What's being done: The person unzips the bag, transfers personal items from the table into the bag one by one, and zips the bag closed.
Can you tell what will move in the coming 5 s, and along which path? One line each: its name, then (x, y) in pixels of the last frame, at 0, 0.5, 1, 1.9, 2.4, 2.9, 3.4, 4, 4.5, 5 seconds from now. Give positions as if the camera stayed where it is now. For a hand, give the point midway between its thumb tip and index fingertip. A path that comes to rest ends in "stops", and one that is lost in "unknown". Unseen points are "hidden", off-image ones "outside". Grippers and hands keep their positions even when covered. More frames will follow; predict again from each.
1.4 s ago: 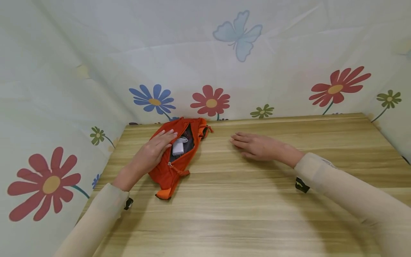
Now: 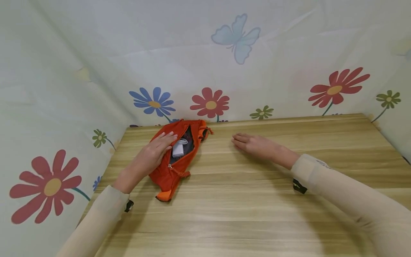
round magenta case: hidden hidden hidden hidden hidden (192, 142) (186, 144) (186, 147) (195, 138) (179, 156)
right hand: (233, 143) (234, 145) (239, 145) (223, 145) (206, 152) (188, 143) (182, 139) (181, 140) (195, 134) (194, 139)

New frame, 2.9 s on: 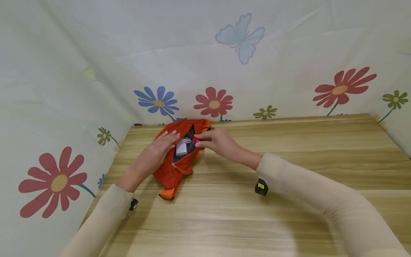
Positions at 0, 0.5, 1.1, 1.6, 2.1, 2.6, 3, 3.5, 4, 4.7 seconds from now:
round magenta case: (196, 141) (190, 143) (189, 146) (199, 137) (182, 155) (182, 155) (182, 155) (182, 155) hidden hidden
left hand: (174, 143) (174, 142) (172, 142) (173, 142) (175, 142) (175, 148) (170, 157) (173, 159) (173, 161) unknown
right hand: (191, 142) (185, 138) (185, 139) (198, 133) (197, 138) (195, 154) (185, 165) (182, 173) (177, 167) (185, 165)

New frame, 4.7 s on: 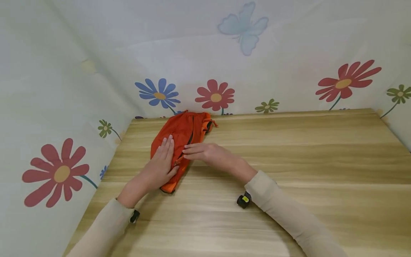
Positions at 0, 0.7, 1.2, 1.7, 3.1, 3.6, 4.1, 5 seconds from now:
right hand: (186, 158) (195, 168) (202, 148) (211, 129) (208, 110) (209, 125) (212, 152) (175, 175)

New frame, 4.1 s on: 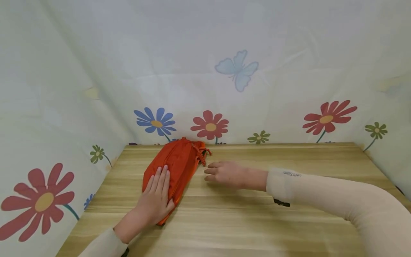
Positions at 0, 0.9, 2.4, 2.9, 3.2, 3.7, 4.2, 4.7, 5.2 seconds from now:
orange zippered waist bag: (172, 176) (172, 175) (173, 176) (174, 176) (173, 177) (187, 181) (187, 180) (192, 181) (207, 179)
left hand: (168, 183) (164, 147) (173, 149) (170, 152) (172, 155) (180, 160) (182, 159) (184, 163) (190, 175)
right hand: (206, 177) (167, 201) (164, 213) (158, 194) (162, 197) (187, 200) (182, 191) (194, 192) (220, 182)

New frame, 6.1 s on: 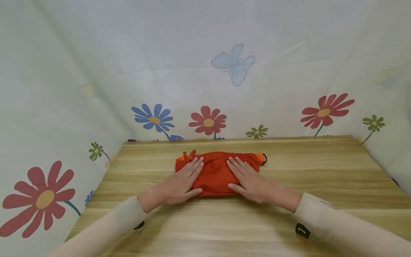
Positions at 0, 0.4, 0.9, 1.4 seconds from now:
orange zippered waist bag: (217, 173) (228, 171) (239, 177) (240, 179)
left hand: (200, 175) (212, 176) (223, 183) (223, 186)

